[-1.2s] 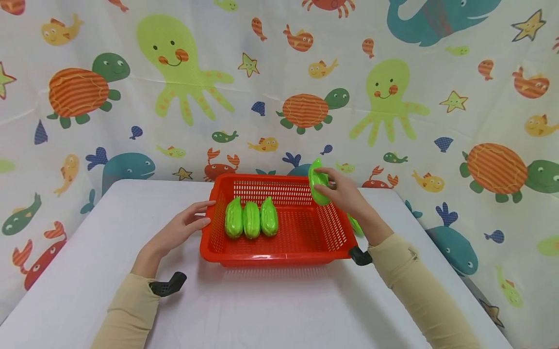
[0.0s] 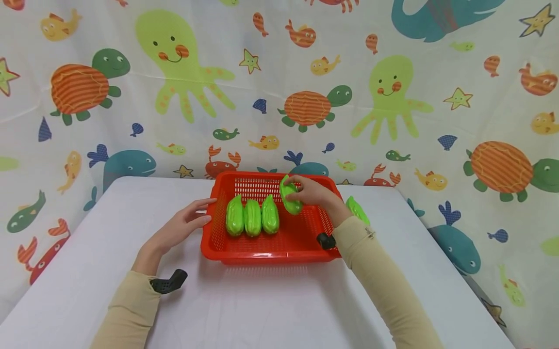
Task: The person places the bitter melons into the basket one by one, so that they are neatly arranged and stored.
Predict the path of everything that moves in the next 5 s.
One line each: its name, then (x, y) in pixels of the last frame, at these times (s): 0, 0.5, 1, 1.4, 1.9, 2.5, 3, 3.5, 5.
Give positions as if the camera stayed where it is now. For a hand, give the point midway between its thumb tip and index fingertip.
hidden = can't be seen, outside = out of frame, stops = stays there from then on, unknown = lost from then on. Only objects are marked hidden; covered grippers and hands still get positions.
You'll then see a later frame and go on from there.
green toy bitter melon: (290, 196) (290, 211) (289, 214) stops
right hand: (280, 193) (278, 208) (277, 212) (277, 213) (277, 213) (277, 213) (279, 205) (304, 189) (351, 209)

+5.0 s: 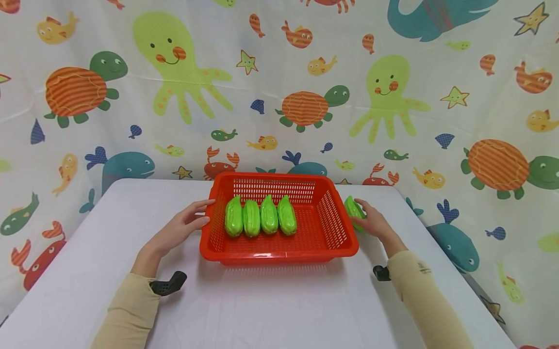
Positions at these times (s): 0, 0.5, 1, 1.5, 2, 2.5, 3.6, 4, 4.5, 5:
green toy bitter melon: (355, 214) (354, 213) (356, 213) (358, 207) (349, 192) (330, 176) (307, 183) (302, 192) (303, 207) (305, 214)
right hand: (349, 209) (347, 210) (345, 212) (348, 203) (339, 186) (321, 171) (296, 179) (290, 188) (289, 205) (292, 211)

